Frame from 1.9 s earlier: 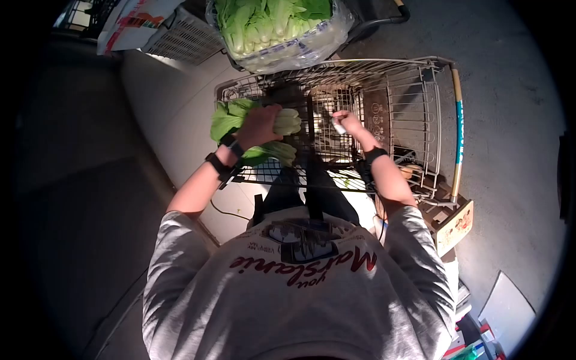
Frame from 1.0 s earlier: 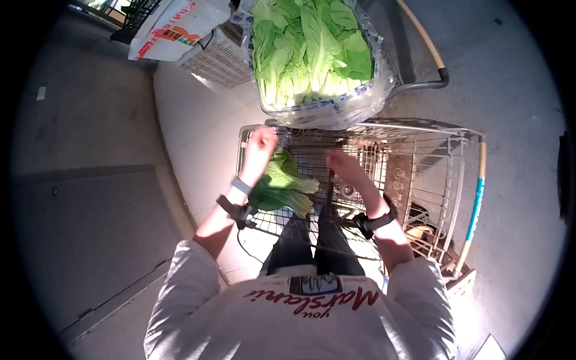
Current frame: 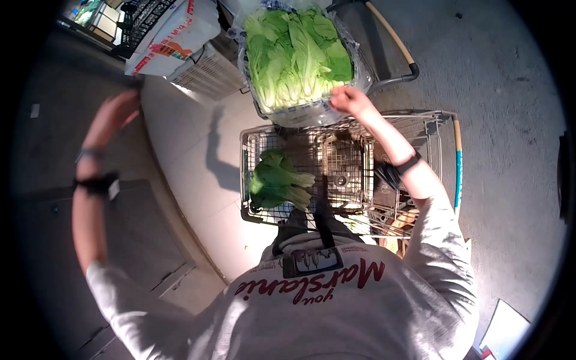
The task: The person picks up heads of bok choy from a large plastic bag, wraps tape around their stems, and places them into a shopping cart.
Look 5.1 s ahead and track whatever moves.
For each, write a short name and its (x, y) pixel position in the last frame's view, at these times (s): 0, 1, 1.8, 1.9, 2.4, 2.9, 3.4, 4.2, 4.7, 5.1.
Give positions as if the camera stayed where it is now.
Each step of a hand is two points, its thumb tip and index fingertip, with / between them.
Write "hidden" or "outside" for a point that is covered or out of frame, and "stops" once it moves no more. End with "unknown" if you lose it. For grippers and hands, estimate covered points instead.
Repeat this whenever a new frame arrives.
bok choy bundle: (306, 63) (278, 76) (254, 90) (250, 88) (256, 73) (260, 64) (276, 70) (277, 94) (242, 99) (232, 107)
left hand: (123, 91)/(133, 87) (279, 92)/(289, 97) (265, 101)/(270, 104) (263, 101)/(267, 98) (267, 88)/(271, 89) (259, 85)/(271, 84) (272, 87)/(284, 88) (275, 110)/(281, 113) (243, 110)/(259, 109) (237, 116)/(251, 116)
right hand: (332, 96)/(331, 91) (293, 90)/(291, 95) (284, 90)/(303, 72) (288, 84)/(302, 77) (320, 52)/(316, 60) (343, 51)/(335, 60) (314, 79)/(320, 78) (280, 110)/(292, 103) (303, 89)/(303, 84) (273, 96)/(286, 81)

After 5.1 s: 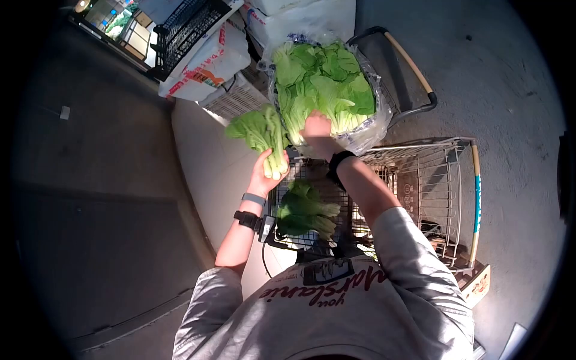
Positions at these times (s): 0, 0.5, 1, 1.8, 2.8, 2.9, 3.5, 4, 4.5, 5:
bok choy bundle: (265, 138) (267, 141) (282, 137) (270, 135) (265, 136) (258, 134) (266, 139) (266, 139) (262, 142) (254, 149)
left hand: (269, 146)/(282, 147) (281, 153)/(292, 152) (296, 159)/(300, 154) (282, 146)/(292, 145) (272, 144)/(282, 141) (268, 145)/(280, 142) (276, 148)/(286, 146) (279, 150)/(285, 147) (271, 151)/(280, 146) (263, 157)/(273, 152)
right hand: (302, 129)/(315, 115) (332, 100)/(327, 106) (312, 116)/(315, 114) (329, 115)/(334, 114) (328, 119)/(334, 112) (328, 121)/(333, 113) (319, 105)/(324, 112) (313, 87)/(326, 91) (316, 114)/(322, 98) (296, 128)/(304, 116)

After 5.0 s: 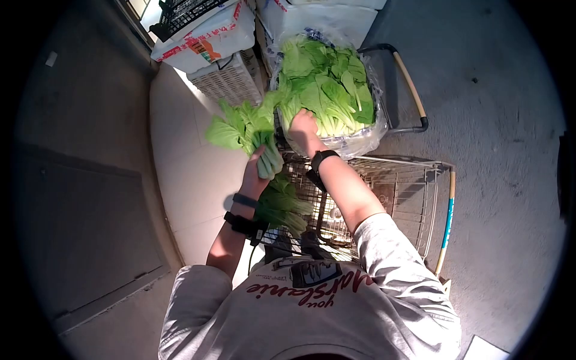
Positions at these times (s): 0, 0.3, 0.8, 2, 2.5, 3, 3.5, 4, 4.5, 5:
bok choy bundle: (252, 133) (248, 135) (247, 135) (297, 133) (338, 175) (312, 266) (305, 241) (294, 229) (274, 204) (287, 204)
left hand: (261, 144)/(270, 141) (258, 148)/(264, 145) (257, 147)/(265, 145) (307, 162)/(314, 161) (325, 200)/(331, 194) (329, 276)/(349, 252) (308, 235)/(307, 213) (282, 204)/(293, 202) (254, 183)/(272, 182) (274, 180)/(286, 179)
right hand: (294, 121)/(304, 111) (297, 114)/(305, 109) (318, 89)/(316, 90) (308, 163)/(310, 154) (336, 216)/(324, 210) (327, 272)/(333, 277) (314, 238)/(326, 207) (294, 225)/(290, 215) (355, 118)/(355, 113) (377, 151)/(377, 141)

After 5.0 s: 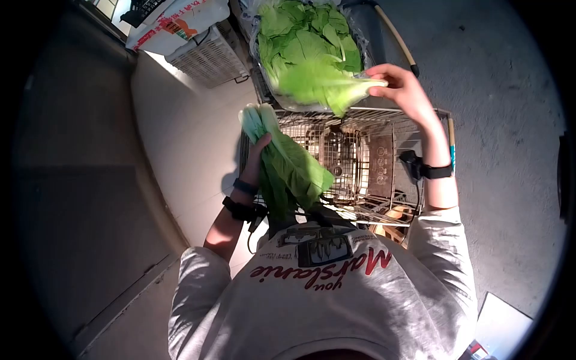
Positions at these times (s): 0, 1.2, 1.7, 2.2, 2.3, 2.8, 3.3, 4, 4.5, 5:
bok choy bundle: (282, 157) (310, 194) (295, 180) (270, 167) (272, 163) (281, 167) (314, 188) (333, 187) (285, 185) (292, 185)
left hand: (265, 133)/(278, 132) (317, 187)/(318, 167) (287, 164)/(293, 162) (265, 148)/(266, 138) (268, 147)/(268, 137) (276, 154)/(279, 138) (317, 182)/(317, 163) (339, 176)/(336, 163) (275, 163)/(278, 155) (289, 175)/(287, 163)
right hand: (369, 85)/(368, 76) (324, 163)/(326, 146) (316, 134)/(316, 125) (313, 75)/(322, 70) (321, 65)/(327, 63) (369, 111)/(372, 104) (343, 139)/(333, 138) (344, 154)/(345, 142) (339, 170)/(341, 167) (337, 164)/(337, 160)

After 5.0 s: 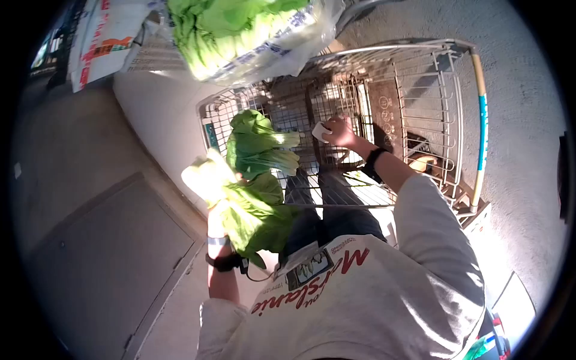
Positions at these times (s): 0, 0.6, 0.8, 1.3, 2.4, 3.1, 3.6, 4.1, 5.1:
roll of clear tape: (321, 132) (310, 230) (305, 240) (323, 232) (329, 246) (236, 164) (277, 204) (285, 218) (311, 260)
bok choy bundle: (239, 202) (261, 239) (266, 238) (267, 227) (271, 182) (206, 237) (248, 226) (299, 213) (279, 216)
left hand: (225, 198)/(232, 171) (253, 239)/(271, 207) (263, 236)/(278, 207) (263, 226)/(278, 195) (309, 188)/(309, 165) (242, 233)/(228, 223) (262, 216)/(235, 173) (301, 221)/(262, 159) (287, 213)/(287, 197)
right hand: (323, 133)/(325, 125) (319, 234)/(322, 219) (310, 242)/(318, 230) (322, 243)/(330, 218) (342, 216)/(311, 178) (273, 162)/(212, 109) (256, 211)/(254, 175) (309, 175)/(299, 176) (319, 221)/(279, 182)

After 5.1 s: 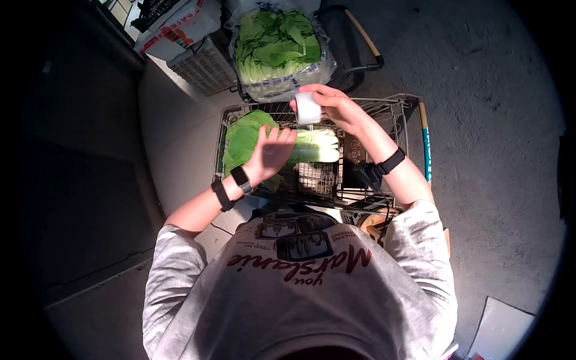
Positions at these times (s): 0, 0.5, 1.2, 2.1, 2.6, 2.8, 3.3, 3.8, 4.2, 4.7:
roll of clear tape: (308, 108) (304, 112) (300, 117) (304, 150) (302, 152) (301, 153) (304, 143) (315, 147) (319, 169) (318, 152)
bok choy bundle: (279, 146) (264, 153) (270, 147) (282, 162) (282, 162) (281, 160) (260, 167) (247, 124) (264, 136) (268, 111)
left hand: (284, 145)/(289, 132) (268, 162)/(268, 128) (271, 149)/(281, 130) (280, 149)/(281, 140) (288, 156)/(285, 135) (288, 153)/(283, 131) (256, 171)/(267, 159) (264, 133)/(267, 114) (275, 141)/(282, 135) (266, 110)/(269, 105)
right hand: (314, 91)/(300, 89) (293, 158)/(287, 136) (315, 116)/(297, 100) (293, 157)/(296, 140) (297, 152)/(301, 138) (299, 148)/(301, 144) (313, 146)/(313, 147) (313, 145)/(311, 147) (314, 168)/(320, 169) (311, 133)/(314, 130)

